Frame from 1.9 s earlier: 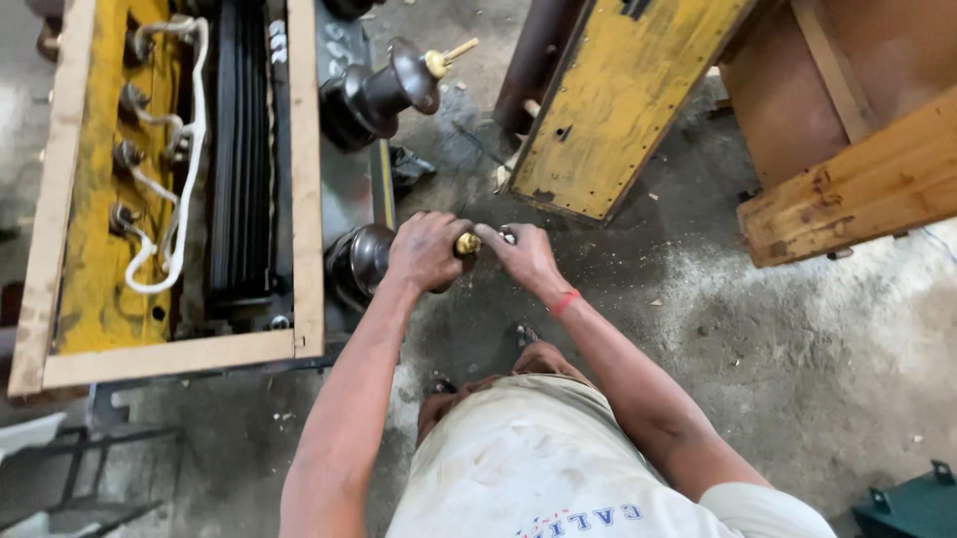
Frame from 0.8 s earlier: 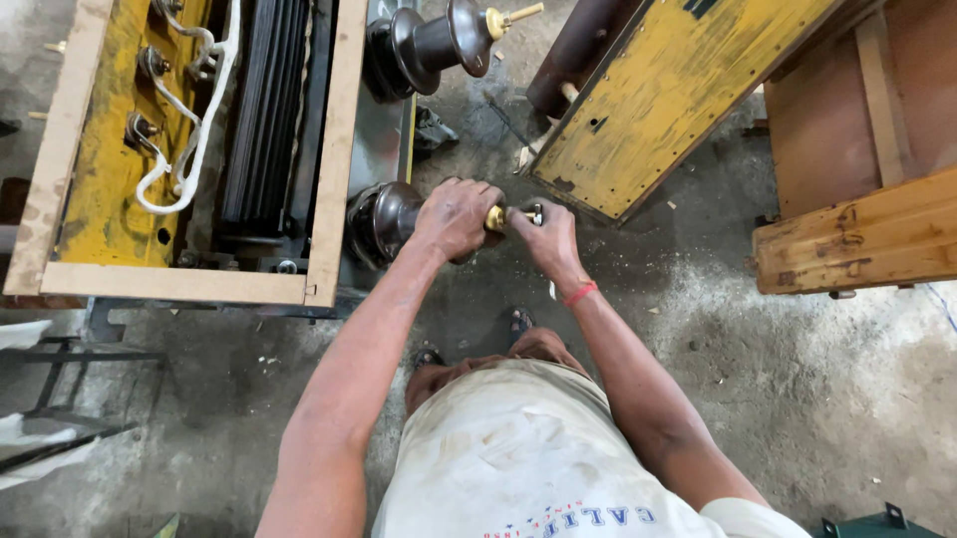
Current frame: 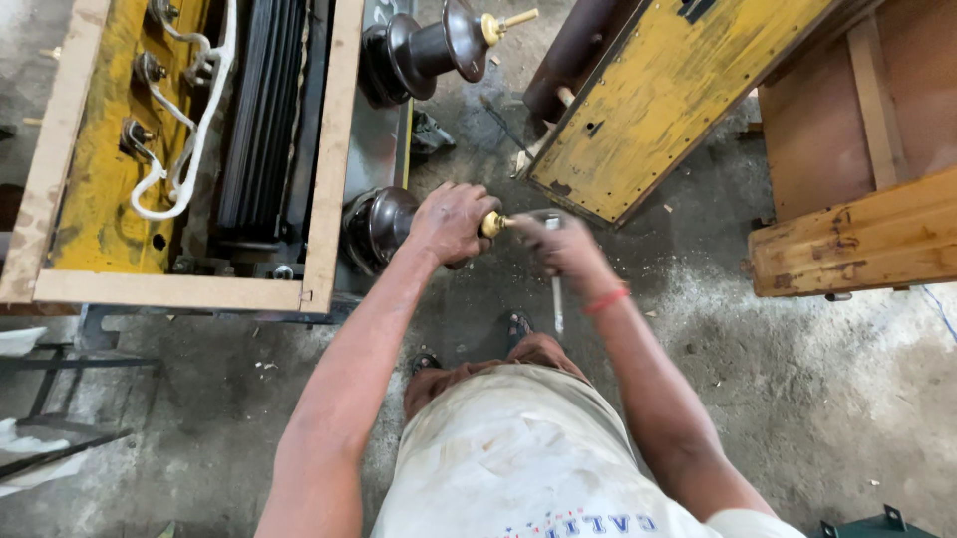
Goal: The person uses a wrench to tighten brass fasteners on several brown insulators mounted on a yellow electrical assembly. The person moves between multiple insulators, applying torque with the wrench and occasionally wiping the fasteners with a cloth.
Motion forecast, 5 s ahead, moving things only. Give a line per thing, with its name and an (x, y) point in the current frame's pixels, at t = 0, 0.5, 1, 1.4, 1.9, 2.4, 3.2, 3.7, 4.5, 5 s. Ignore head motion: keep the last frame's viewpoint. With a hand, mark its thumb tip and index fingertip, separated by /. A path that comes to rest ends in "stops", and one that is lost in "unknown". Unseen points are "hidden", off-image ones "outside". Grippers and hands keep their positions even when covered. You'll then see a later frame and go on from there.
steel open-ended wrench: (556, 281) (554, 254) (506, 235) (512, 275) (505, 198) (529, 264) (540, 260) (525, 185) (526, 190) (491, 249)
left hand: (485, 242)/(494, 212) (483, 252)/(495, 218) (476, 263)/(487, 225) (483, 255)/(494, 221) (494, 246)/(492, 220) (497, 249)/(498, 221) (498, 251)/(499, 221) (496, 250)/(496, 217) (495, 250)/(491, 225) (489, 247)/(490, 231)
right hand: (526, 219)/(530, 223) (551, 249)/(550, 264) (507, 233)/(508, 230) (496, 295)/(517, 257) (486, 129)/(489, 116) (539, 269)/(544, 254) (551, 267)/(544, 275) (511, 106)/(512, 107) (506, 121)/(517, 133) (478, 237)/(490, 217)

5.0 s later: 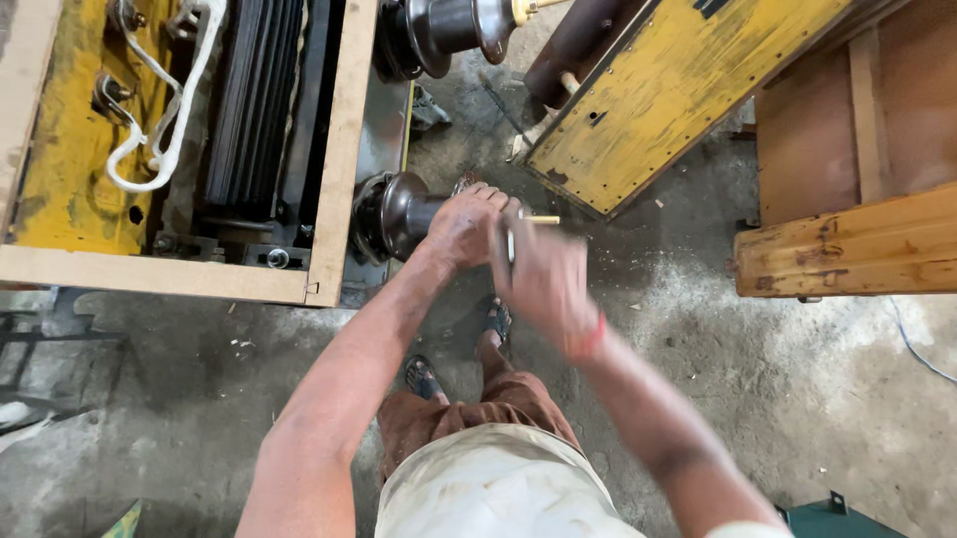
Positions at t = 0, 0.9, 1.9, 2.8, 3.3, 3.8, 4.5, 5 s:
steel open-ended wrench: (510, 244) (492, 270) (481, 295) (481, 298) (531, 212) (501, 240) (480, 293) (482, 271)
small brass nut: (519, 221) (512, 218) (488, 244) (483, 244) (494, 239) (481, 253) (481, 243) (504, 223)
left hand: (499, 238)/(502, 222) (489, 234)/(505, 208) (472, 264)/(492, 224) (471, 257)/(489, 222) (477, 259)/(490, 224) (473, 261)/(490, 224) (468, 257)/(487, 221) (473, 240)/(491, 214)
right hand: (498, 230)/(511, 210) (499, 253)/(495, 262) (491, 288)/(486, 313) (492, 267)/(478, 298) (517, 227)/(539, 210) (496, 239)/(507, 240) (491, 261)/(477, 292) (482, 252)/(481, 259)

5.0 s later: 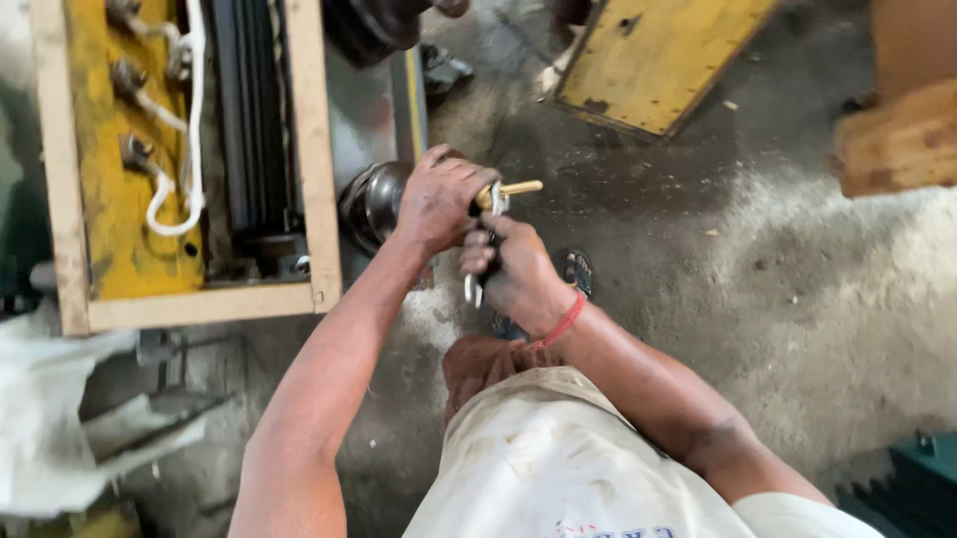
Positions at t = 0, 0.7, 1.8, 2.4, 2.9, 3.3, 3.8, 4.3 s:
steel open-ended wrench: (484, 247) (756, 464) (735, 488) outside outside outside outside outside
left hand: (478, 212)/(490, 181) (635, 285)/(635, 260) (880, 426)/(873, 412) outside/(956, 388) (935, 328)/(911, 308) outside outside outside
right hand: (482, 226)/(480, 235) (751, 457)/(744, 459) (747, 499)/(721, 479) outside outside/(941, 481) outside outside outside

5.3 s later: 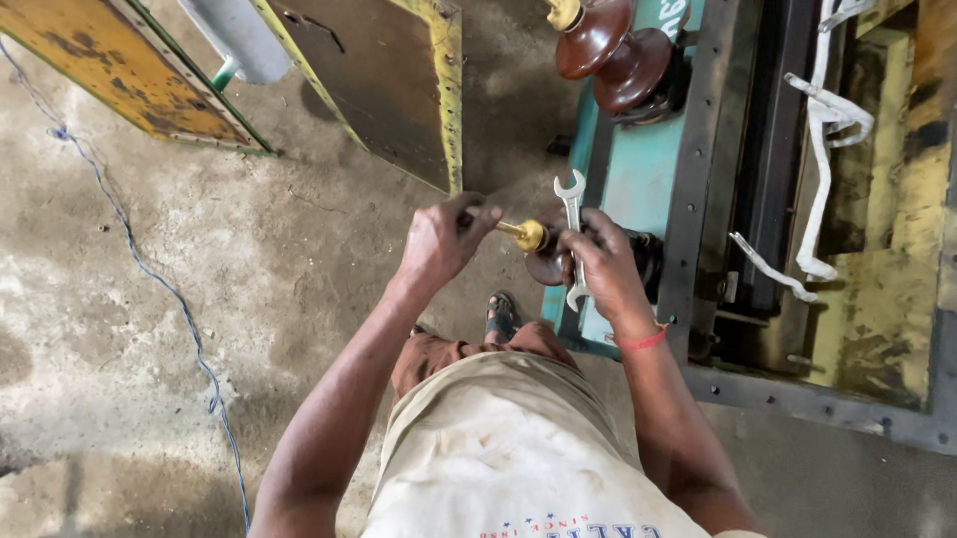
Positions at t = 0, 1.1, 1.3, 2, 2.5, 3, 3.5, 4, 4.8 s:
left hand: (501, 221)/(482, 207) (501, 231)/(497, 200) (503, 214)/(485, 213) (501, 222)/(498, 213) (496, 219)/(500, 202) (498, 212)/(497, 196) (503, 225)/(511, 207) (504, 224)/(493, 202) (506, 213)/(487, 210)
right hand: (565, 232)/(560, 226) (563, 226)/(559, 222) (562, 223)/(559, 220) (567, 220)/(559, 211) (563, 217)/(557, 209) (562, 212)/(558, 205) (562, 213)/(558, 208) (564, 222)/(558, 215) (565, 226)/(557, 218)

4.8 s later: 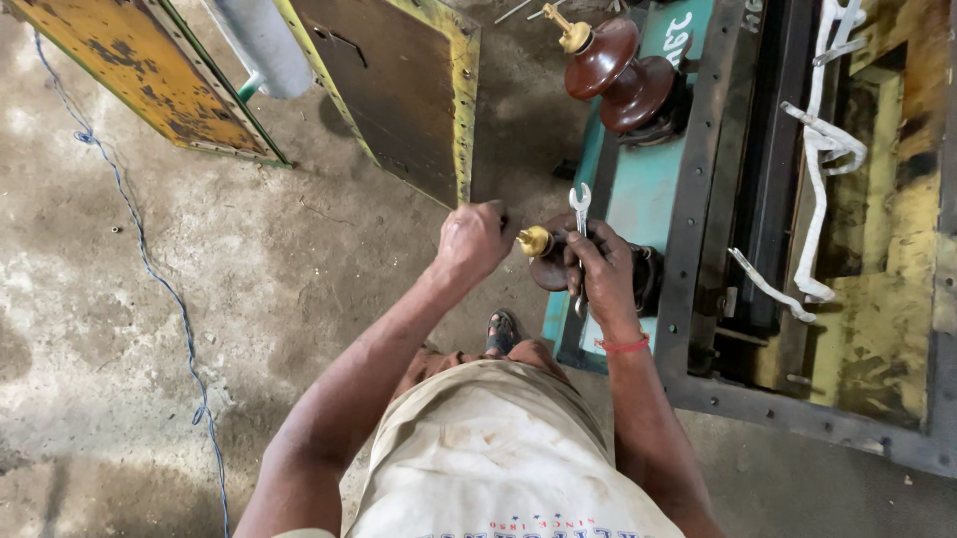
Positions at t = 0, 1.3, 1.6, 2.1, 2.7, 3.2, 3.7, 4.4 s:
right hand: (574, 235)/(567, 228) (576, 234)/(570, 235) (574, 233)/(567, 235) (566, 235)/(562, 236) (562, 233)/(558, 234) (557, 234)/(553, 230) stops

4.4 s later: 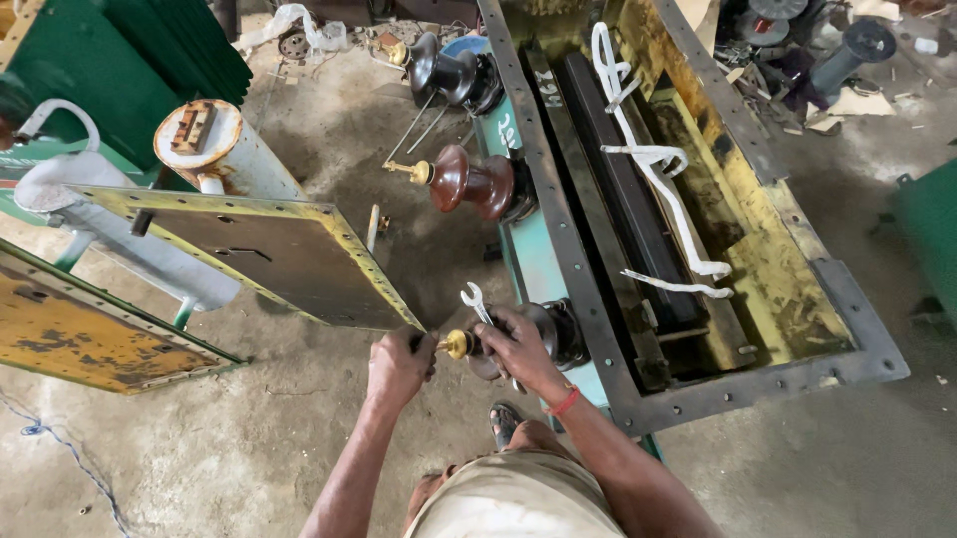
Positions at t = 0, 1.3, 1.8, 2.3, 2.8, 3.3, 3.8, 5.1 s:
steel open-ended wrench: (489, 326) (328, 505) outside outside outside outside stops
small brass nut: (438, 344) (447, 342) (443, 336) (447, 330) (451, 326) stops
left hand: (434, 333)/(430, 347) (323, 480)/(359, 479) (344, 529)/(370, 532) outside outside outside outside outside
right hand: (477, 327)/(474, 324) (444, 353)/(439, 339) (437, 347)/(436, 333) (440, 343)/(438, 329) (443, 337)/(437, 320) (446, 336)/(436, 319) (440, 335)/(436, 310) (443, 335)/(444, 314)

